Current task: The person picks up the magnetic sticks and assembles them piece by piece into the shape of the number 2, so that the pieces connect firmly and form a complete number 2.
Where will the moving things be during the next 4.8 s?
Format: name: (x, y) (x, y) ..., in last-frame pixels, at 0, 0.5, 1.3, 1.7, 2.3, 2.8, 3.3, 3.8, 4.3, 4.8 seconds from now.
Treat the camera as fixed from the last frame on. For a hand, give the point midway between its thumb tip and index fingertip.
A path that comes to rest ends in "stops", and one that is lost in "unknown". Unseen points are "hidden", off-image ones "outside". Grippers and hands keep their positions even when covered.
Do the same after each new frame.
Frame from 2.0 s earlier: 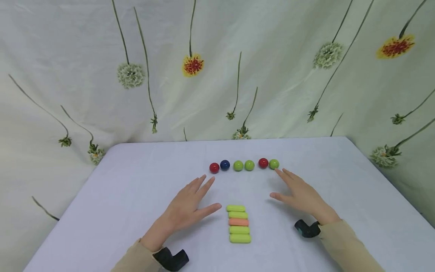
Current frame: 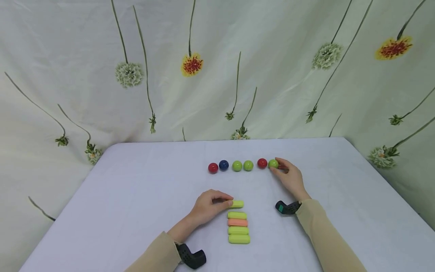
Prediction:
yellow-green magnetic stick: (235, 204) (238, 188) (234, 179) (235, 180) (235, 180) (236, 181) (237, 181) (237, 180) stops
green magnetic ball: (273, 164) (275, 167) (256, 178) (253, 180) (251, 181) (250, 182) (251, 180) (252, 179) stops
left hand: (224, 200) (227, 185) (222, 177) (223, 178) (223, 178) (223, 179) (212, 169) (207, 165) (208, 167) (211, 168)
right hand: (265, 163) (264, 165) (245, 178) (243, 179) (242, 181) (241, 181) (242, 179) (243, 179) (243, 178) (245, 176)

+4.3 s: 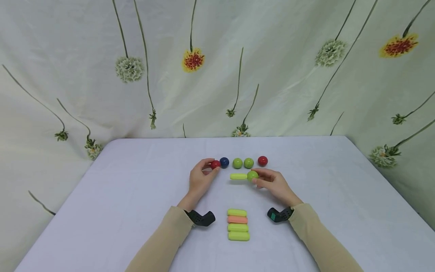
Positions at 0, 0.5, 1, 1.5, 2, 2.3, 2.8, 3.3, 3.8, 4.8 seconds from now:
red magnetic ball: (215, 165) (221, 168) (223, 171) (224, 172) stops
left hand: (209, 164) (212, 165) (215, 169) (216, 170) (217, 171) stops
right hand: (243, 175) (245, 174) (246, 172) (245, 171) (245, 172) (245, 172) (246, 172) (247, 172) (247, 173) (250, 169)

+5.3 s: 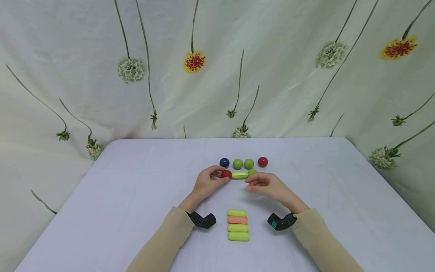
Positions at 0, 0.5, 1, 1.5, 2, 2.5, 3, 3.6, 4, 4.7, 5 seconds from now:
yellow-green magnetic stick: (237, 213) (237, 213) (237, 213) (238, 211) (243, 206) (251, 198) (257, 193) (259, 189) stops
right hand: (238, 185) (230, 203) (228, 208) (229, 209) (234, 204) (241, 195) (247, 189) (249, 184) stops

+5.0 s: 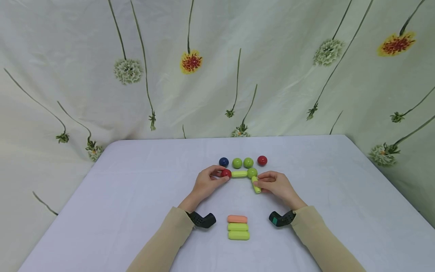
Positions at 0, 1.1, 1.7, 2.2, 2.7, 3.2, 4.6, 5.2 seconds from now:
blue magnetic ball: (224, 162) (224, 162) (223, 162) (222, 161) (236, 175) (244, 184) (254, 197) (254, 197)
left hand: (218, 173) (210, 160) (214, 160) (213, 160) (225, 174) (235, 182) (245, 197) (245, 196)

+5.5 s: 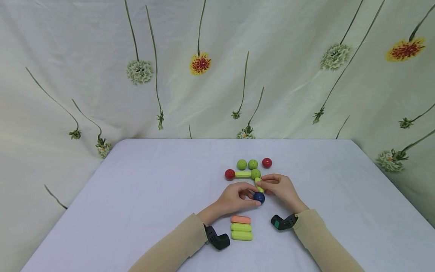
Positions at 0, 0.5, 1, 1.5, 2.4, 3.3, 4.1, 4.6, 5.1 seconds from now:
orange magnetic stick: (241, 220) (241, 220) (241, 220) (241, 220) (241, 220) (241, 220) (243, 213) (244, 199) (245, 197)
left hand: (250, 197) (250, 196) (250, 196) (239, 178) (225, 176) (231, 208) (236, 208) (236, 197) (239, 193)
right hand: (250, 180) (250, 180) (252, 180) (253, 185) (254, 196) stops

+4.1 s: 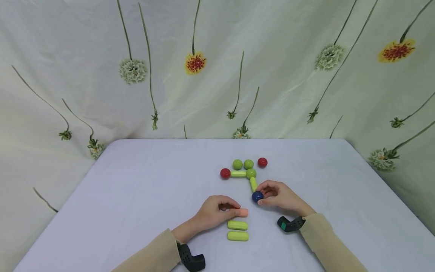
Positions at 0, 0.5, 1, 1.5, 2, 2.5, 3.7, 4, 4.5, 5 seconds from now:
orange magnetic stick: (239, 213) (240, 199) (241, 197) (242, 197) stops
left hand: (232, 208) (232, 197) (235, 193) (235, 195) (235, 195) (235, 195) (230, 194) (230, 199) (227, 195) (226, 171)

